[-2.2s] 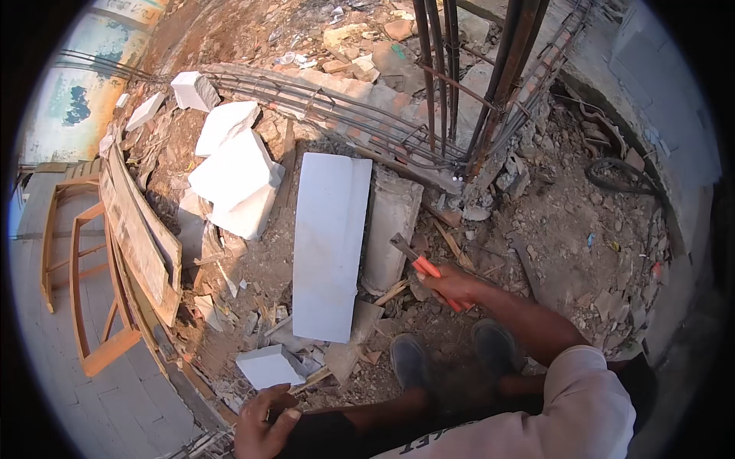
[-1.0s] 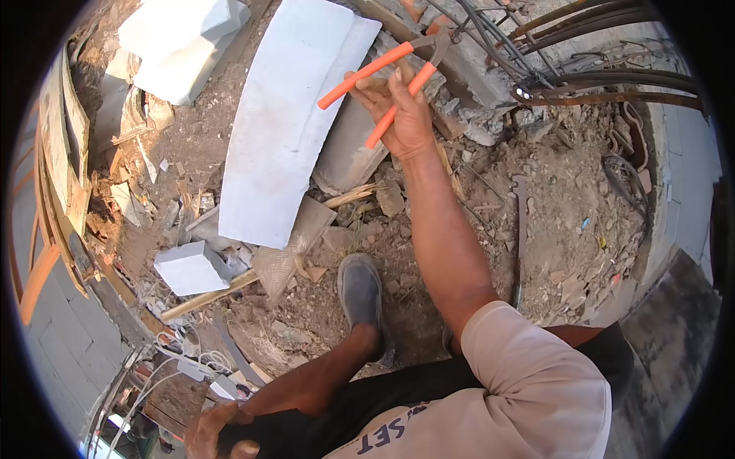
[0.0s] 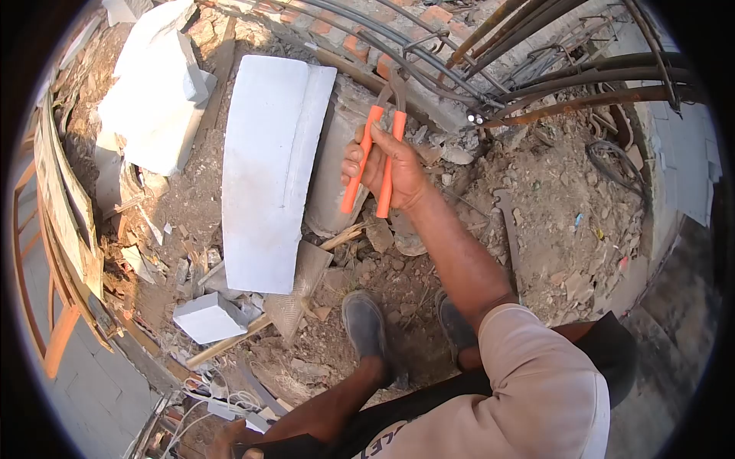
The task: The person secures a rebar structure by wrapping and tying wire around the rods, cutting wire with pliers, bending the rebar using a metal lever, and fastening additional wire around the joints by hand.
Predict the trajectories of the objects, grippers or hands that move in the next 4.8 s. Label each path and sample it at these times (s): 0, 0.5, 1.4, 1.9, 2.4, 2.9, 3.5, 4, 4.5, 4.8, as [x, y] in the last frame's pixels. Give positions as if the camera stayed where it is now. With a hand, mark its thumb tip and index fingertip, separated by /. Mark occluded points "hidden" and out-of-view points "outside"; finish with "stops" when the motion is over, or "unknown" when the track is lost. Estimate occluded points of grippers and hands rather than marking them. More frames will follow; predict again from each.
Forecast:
orange-handled pliers: [381, 138] [369, 132] [384, 215] [384, 141] [350, 143] [451, 129] [471, 222] outside [343, 10] [334, 20]
left hand: [256, 451]/[245, 423] outside/[261, 440] outside outside outside outside outside outside outside outside
right hand: [383, 120]/[358, 131] [362, 122]/[341, 121] [362, 236]/[365, 234] [349, 139]/[351, 144] [326, 185]/[338, 177] [452, 188]/[474, 120] [492, 269]/[509, 229] unknown

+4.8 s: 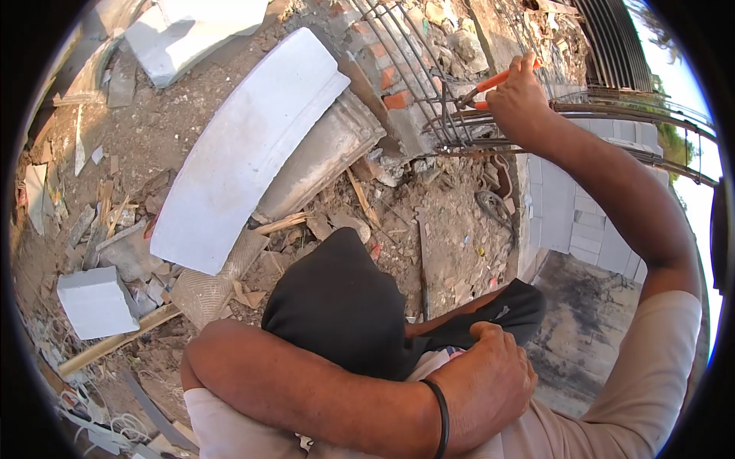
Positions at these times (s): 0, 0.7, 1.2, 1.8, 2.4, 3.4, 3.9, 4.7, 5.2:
orange-handled pliers: [489, 91] [493, 87] [485, 86] [489, 84] [504, 48] [493, 277] stops
metal rebar bending lever: [423, 266] [423, 266] [423, 266] [423, 266] [423, 266] [423, 266] [470, 255] [573, 249] [581, 241]
left hand: [484, 394]/[487, 378] [489, 395]/[494, 373] [479, 399]/[482, 384] [479, 402]/[480, 385] [480, 405]/[490, 381] [448, 296]/[433, 265] [501, 267]/[511, 254] [552, 235]/[571, 224] [571, 215]/[576, 210]
right hand: [510, 113]/[514, 103] [520, 80]/[518, 79] [515, 89]/[519, 86] [525, 72]/[514, 65] [532, 83]/[548, 85] [454, 289]/[461, 284] [485, 311]/[488, 303] [613, 327]/[600, 316] [624, 324]/[610, 303]

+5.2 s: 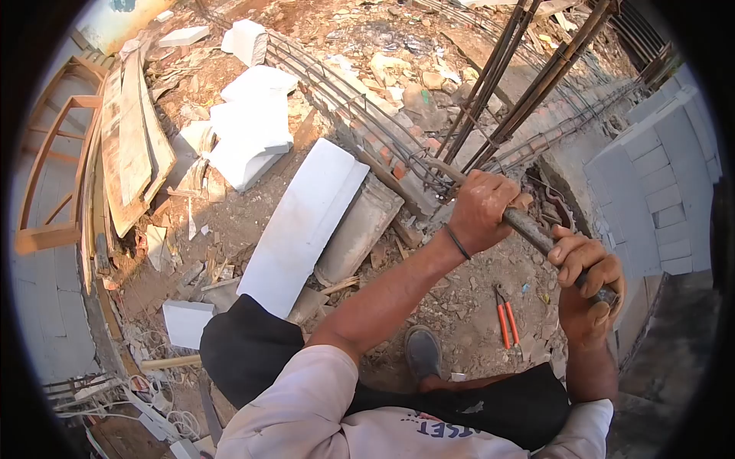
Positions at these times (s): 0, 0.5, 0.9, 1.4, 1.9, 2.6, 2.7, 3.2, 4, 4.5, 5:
metal rebar bending lever: [519, 220] [507, 223] [499, 214] [510, 221] [496, 214] [516, 222] [489, 198] [518, 217] [451, 259] [423, 222] [448, 235]
left hand: [520, 200]/[513, 190] [507, 207]/[508, 200] [502, 211]/[513, 199] [514, 220]/[521, 215] [509, 210]/[506, 201] [536, 234]/[537, 230] [518, 211]/[517, 208] [527, 228]/[533, 217] [460, 286]/[467, 282] [349, 271]/[349, 257] [330, 245]/[326, 234]
right hand: [599, 319]/[581, 291] [598, 288]/[568, 290] [588, 281]/[560, 282] [595, 276]/[569, 279] [555, 245]/[543, 241] [610, 275]/[586, 281] [580, 236]/[557, 243] [603, 266]/[580, 272] [468, 294]/[463, 305] [441, 265]/[449, 278] [473, 296]/[482, 305]

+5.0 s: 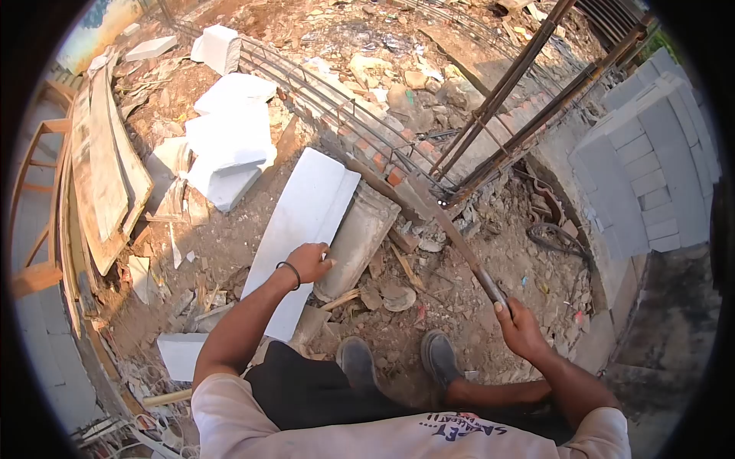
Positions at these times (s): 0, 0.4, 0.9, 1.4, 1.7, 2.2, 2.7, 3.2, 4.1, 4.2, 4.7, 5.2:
metal rebar bending lever: [462, 244] [465, 206] [471, 256] [448, 269] [426, 279] [417, 271] [389, 271] [356, 214] [385, 184] [373, 183] [361, 186] [376, 157]
left hand: [335, 264]/[328, 252] [357, 261]/[350, 248] [388, 208]/[385, 195] [401, 248]/[404, 236] [430, 285]/[444, 273] [409, 289]/[432, 272] [397, 267]/[398, 242] [332, 241]/[309, 240] [355, 204]/[333, 188] [330, 201]/[316, 188] [300, 205]/[294, 195] [341, 138]/[346, 132]
right hand: [494, 303]/[501, 310] [501, 260]/[508, 259] [495, 298]/[484, 304] [453, 316]/[450, 324] [416, 306]/[412, 321] [401, 301]/[399, 316] [353, 315]/[355, 315] [336, 295]/[334, 299] [383, 210]/[377, 216] [388, 201]/[381, 207] [400, 163]/[382, 172] [415, 152]/[395, 153]

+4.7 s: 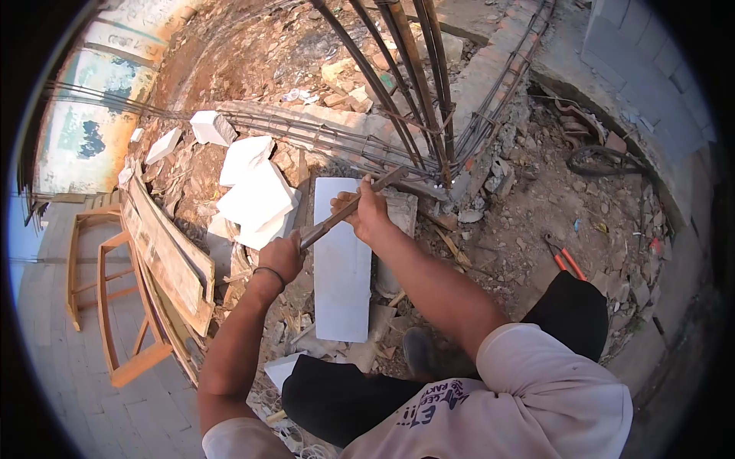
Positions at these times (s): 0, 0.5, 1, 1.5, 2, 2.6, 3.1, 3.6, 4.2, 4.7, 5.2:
metal rebar bending lever: [341, 215] [315, 205] [334, 164] [317, 181] [306, 202] [317, 188] [362, 172] [369, 248] [450, 281] [364, 270] [439, 273]
left hand: [298, 252]/[292, 246] [254, 233]/[255, 228] [282, 151]/[282, 148] [255, 192]/[254, 189] [247, 222]/[248, 220] [249, 204]/[248, 205] [325, 176]/[319, 178] [369, 329]/[346, 315] [415, 246]/[422, 263] [377, 222]/[384, 241] [432, 225]/[441, 240]
right hand: [367, 176]/[358, 190] [373, 161]/[357, 171] [389, 153]/[361, 152] [373, 165]/[349, 168] [371, 167]/[349, 176] [373, 166]/[348, 171] [404, 167]/[382, 163] [403, 190]/[379, 198] [452, 290]/[450, 298] [348, 304]/[355, 314] [433, 310]/[445, 313]

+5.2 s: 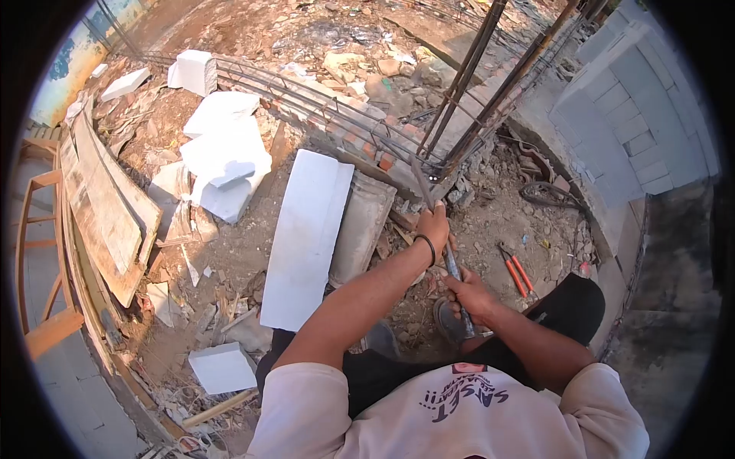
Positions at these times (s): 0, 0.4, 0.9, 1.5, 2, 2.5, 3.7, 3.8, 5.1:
metal rebar bending lever: [443, 244] [435, 247] [376, 206] [362, 196] [359, 196] [351, 187] [473, 234] [457, 240] [367, 210]
left hand: [440, 202]/[442, 218] [431, 199]/[436, 214] [390, 196]/[374, 210] [374, 190]/[356, 199] [372, 191]/[355, 198] [366, 182]/[350, 185] [433, 204]/[457, 207] [427, 203]/[448, 210] [323, 254]/[307, 248]
right hand: [441, 276]/[447, 281] [432, 275]/[433, 285] [319, 249]/[315, 258] [290, 222]/[298, 238] [294, 217]/[297, 230] [290, 194]/[289, 203] [491, 266]/[495, 268] [468, 276]/[474, 277] [350, 209]/[343, 216]

